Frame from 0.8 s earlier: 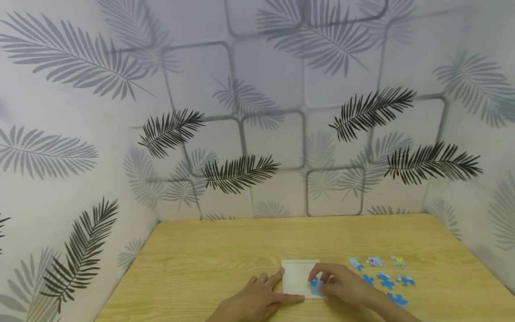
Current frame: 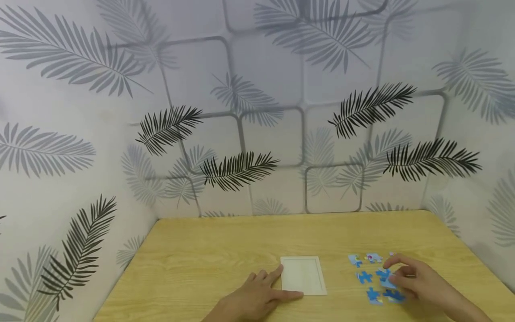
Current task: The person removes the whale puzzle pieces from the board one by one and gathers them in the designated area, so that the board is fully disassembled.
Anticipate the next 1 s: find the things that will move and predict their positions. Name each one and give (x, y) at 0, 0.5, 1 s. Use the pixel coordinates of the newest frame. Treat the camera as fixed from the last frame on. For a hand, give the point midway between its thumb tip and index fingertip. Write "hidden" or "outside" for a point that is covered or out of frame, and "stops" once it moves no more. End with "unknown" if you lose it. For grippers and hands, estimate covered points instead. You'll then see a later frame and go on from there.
blue jigsaw corner piece: (388, 279) (418, 293) (415, 296)
right hand: (376, 264) (406, 279) (405, 281)

